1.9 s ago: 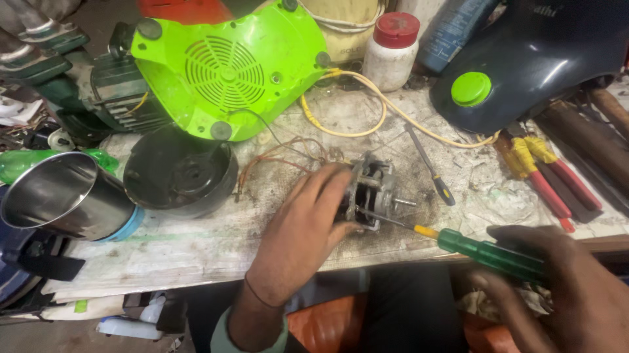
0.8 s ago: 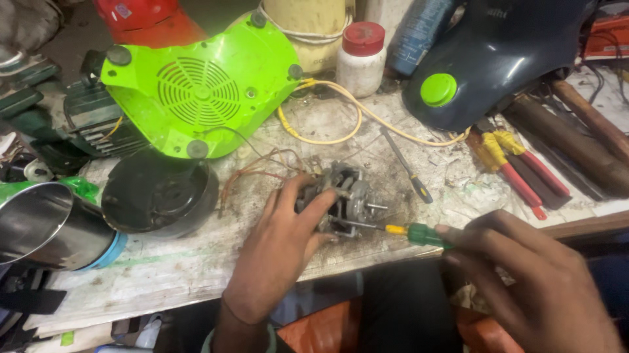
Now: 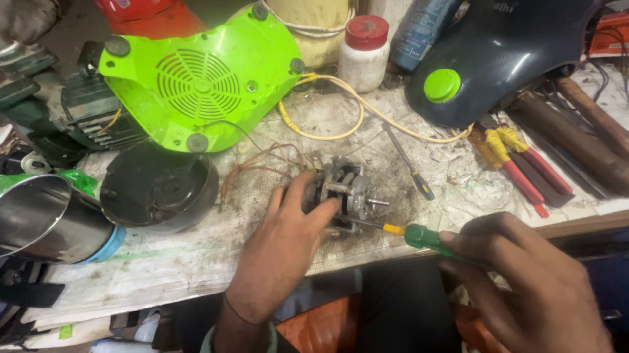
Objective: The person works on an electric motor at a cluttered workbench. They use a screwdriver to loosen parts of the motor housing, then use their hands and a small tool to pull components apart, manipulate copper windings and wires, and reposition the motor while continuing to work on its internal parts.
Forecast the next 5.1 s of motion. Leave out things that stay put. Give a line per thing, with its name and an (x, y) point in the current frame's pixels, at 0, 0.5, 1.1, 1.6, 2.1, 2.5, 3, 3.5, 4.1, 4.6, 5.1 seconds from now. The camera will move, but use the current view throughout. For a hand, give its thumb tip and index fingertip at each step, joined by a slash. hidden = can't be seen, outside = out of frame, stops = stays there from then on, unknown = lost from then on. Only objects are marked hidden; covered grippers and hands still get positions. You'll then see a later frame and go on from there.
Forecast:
metal electric motor with wires: (339, 195) (340, 195) (313, 175) (314, 175) stops
green-handled screwdriver: (419, 236) (429, 229) (388, 208) (388, 204) (389, 205) (393, 205) (397, 207) (392, 202) (401, 205) (393, 201) (403, 202)
left hand: (329, 234)/(336, 206) (334, 232)/(336, 203) (313, 213)/(311, 186) (314, 213)/(311, 183) (312, 213)/(311, 184) (315, 214)/(311, 178) (316, 211)/(293, 163) (315, 212)/(291, 163) (320, 211)/(302, 165) (317, 213)/(301, 165) (320, 210)/(293, 159)
right hand: (449, 274)/(451, 240) (456, 254)/(467, 225) (420, 224)/(425, 209) (410, 226)/(413, 202) (411, 229)/(417, 208) (411, 228)/(416, 195) (429, 228)/(436, 207) (417, 225)/(422, 208) (437, 232)/(445, 218) (420, 227)/(422, 209) (438, 227)/(442, 201)

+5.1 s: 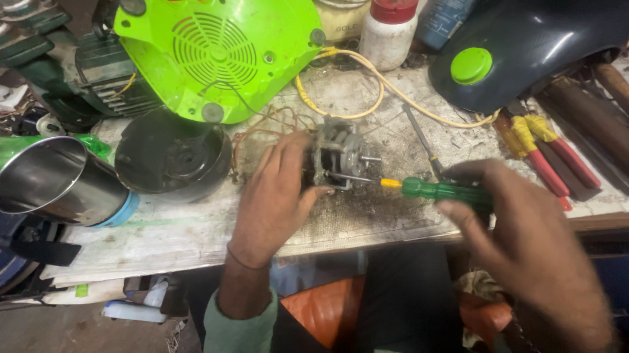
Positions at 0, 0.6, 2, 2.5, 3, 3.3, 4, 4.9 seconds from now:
metal electric motor with wires: (332, 154) (333, 152) (349, 143) (355, 137) (350, 139) (348, 139) (355, 152) (359, 154)
green-handled screwdriver: (416, 187) (415, 182) (425, 140) stops
left hand: (330, 191)/(307, 137) (328, 188)/(309, 138) (343, 177)/(322, 137) (347, 176)/(344, 143) (342, 182)/(334, 151) (338, 183)/(333, 150) (356, 210)/(355, 190) (363, 205)/(365, 187)
right hand: (450, 215)/(456, 189) (441, 209)/(442, 183) (368, 188)/(371, 150) (360, 188)/(375, 128) (351, 193)/(368, 132) (351, 195)/(366, 134) (367, 201)/(372, 179) (384, 201)/(391, 198)

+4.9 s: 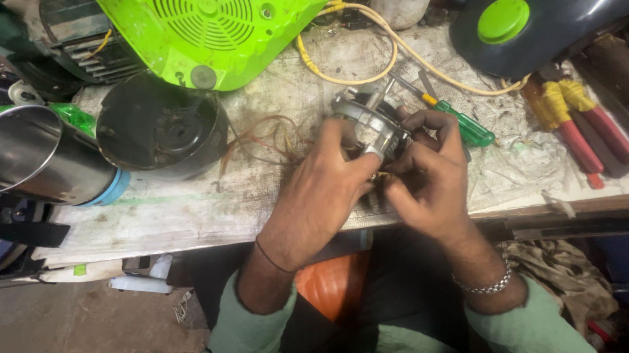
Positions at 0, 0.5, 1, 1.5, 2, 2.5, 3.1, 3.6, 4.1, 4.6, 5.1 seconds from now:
metal electric motor with wires: (368, 126) (368, 127) (367, 128) (364, 127) (358, 123) (359, 132) stops
left hand: (371, 181)/(374, 162) (373, 189)/(368, 151) (372, 191)/(367, 142) (373, 185)/(361, 148) (337, 178)/(341, 147) (339, 184)/(332, 153) (337, 182)/(328, 152) (337, 183)/(333, 157) (338, 193)/(330, 151) (345, 189)/(331, 153) (341, 184)/(331, 143)
right hand: (393, 177)/(401, 173) (392, 176)/(399, 171) (390, 177)/(399, 170) (385, 177)/(394, 172) (361, 187)/(374, 170) (359, 194)/(376, 182) (359, 197)/(372, 181) (359, 197)/(372, 179) (359, 198)/(362, 172) (358, 196)/(359, 177) (435, 147)/(436, 134)

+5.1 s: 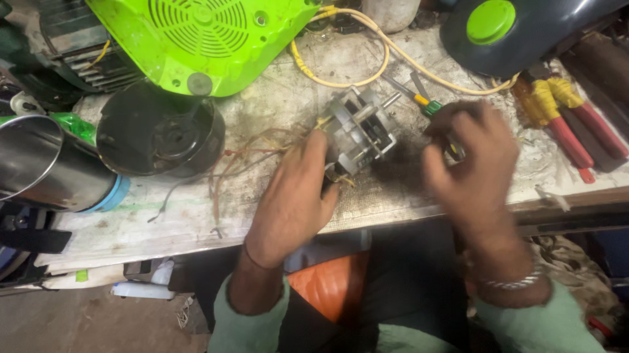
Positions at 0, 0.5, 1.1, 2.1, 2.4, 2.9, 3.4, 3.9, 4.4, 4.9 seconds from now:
metal electric motor with wires: (354, 132) (353, 129) (349, 141) (336, 119) (338, 119) (338, 120) (332, 123) (341, 133) (342, 128) (339, 127)
green-handled screwdriver: (432, 109) (447, 103) (441, 105) stops
small amber tester screwdriver: hidden hidden hidden (386, 120) (383, 122) (375, 118) (358, 95) (346, 88) (361, 91) (353, 90)
left hand: (338, 185)/(328, 146) (337, 177)/(325, 143) (325, 182)/(310, 144) (301, 155)/(302, 131) (303, 163)/(312, 139) (302, 158)/(309, 136) (295, 153)/(302, 130) (302, 164)/(318, 141) (310, 165)/(318, 137) (300, 156)/(308, 135)
right hand: (429, 146)/(430, 134) (472, 121)/(484, 107) (506, 106)/(530, 96) (397, 122)/(423, 91) (392, 122)/(414, 98) (383, 116)/(404, 86) (356, 99)/(373, 37) (338, 94)/(361, 25) (357, 91)/(378, 32) (351, 92)/(364, 39)

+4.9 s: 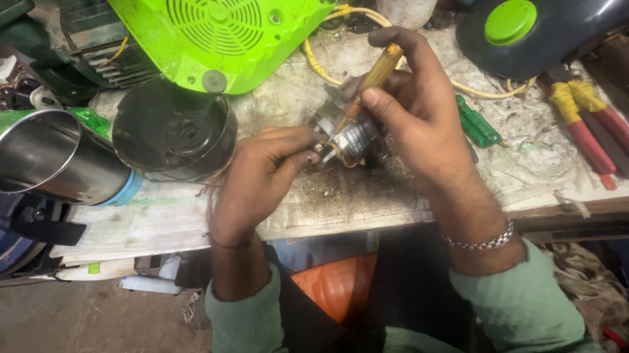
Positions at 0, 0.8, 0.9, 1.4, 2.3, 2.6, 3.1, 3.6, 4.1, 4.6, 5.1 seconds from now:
metal electric motor with wires: (350, 127) (349, 125) (349, 125) (350, 124) (351, 126) (348, 127) (375, 144) (374, 158) (374, 153) (375, 151) (375, 146)
small amber tester screwdriver: (366, 90) (361, 87) (359, 85) (361, 88) (364, 77) (361, 131) (389, 207) (377, 234) (379, 225) stops
left hand: (310, 156)/(319, 134) (308, 152)/(315, 129) (309, 153)/(321, 131) (312, 159)/(323, 135) (324, 170)/(324, 134) (325, 174)/(329, 146) (349, 199)/(348, 140) (343, 207)/(345, 175) (343, 197)/(346, 174) (347, 207)/(339, 158) (354, 194)/(342, 152)
right hand: (364, 92)/(379, 39) (359, 78)/(368, 36) (358, 79)/(367, 34) (359, 81)/(370, 37) (364, 68)/(371, 16) (360, 147)/(358, 119) (368, 203)/(372, 184) (362, 222)/(370, 207) (372, 218)/(372, 201) (367, 214)/(370, 200) (366, 213)/(365, 188)

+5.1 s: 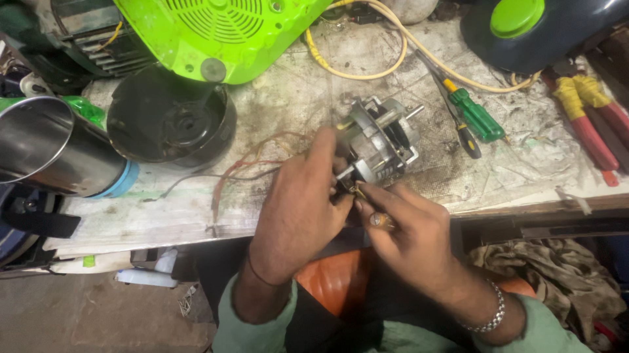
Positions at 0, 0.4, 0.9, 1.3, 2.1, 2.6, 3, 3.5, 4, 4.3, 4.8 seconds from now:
metal electric motor with wires: (375, 140) (374, 140) (374, 137) (375, 134) (374, 132) (375, 127) (380, 122) stops
small amber tester screwdriver: (381, 221) (382, 215) (383, 203) (384, 194) (375, 195) (386, 187) (412, 176) (424, 171) (417, 177) (425, 174) (440, 161)
left hand: (353, 188)/(342, 146) (352, 192)/(341, 144) (355, 191)/(341, 141) (343, 188)/(344, 150) (345, 184)/(338, 154) (351, 179)/(341, 142) (370, 163)/(347, 137) (379, 164)/(352, 138) (383, 164)/(356, 140) stops
right hand: (365, 208)/(365, 183) (363, 204)/(365, 184) (364, 199)/(365, 178) (367, 193)/(367, 173) (368, 195)/(368, 171) (370, 186)/(373, 164) (391, 169)/(396, 151) (399, 167)/(400, 151) (396, 167)/(408, 148) (405, 162)/(410, 151) (413, 155)/(408, 151)

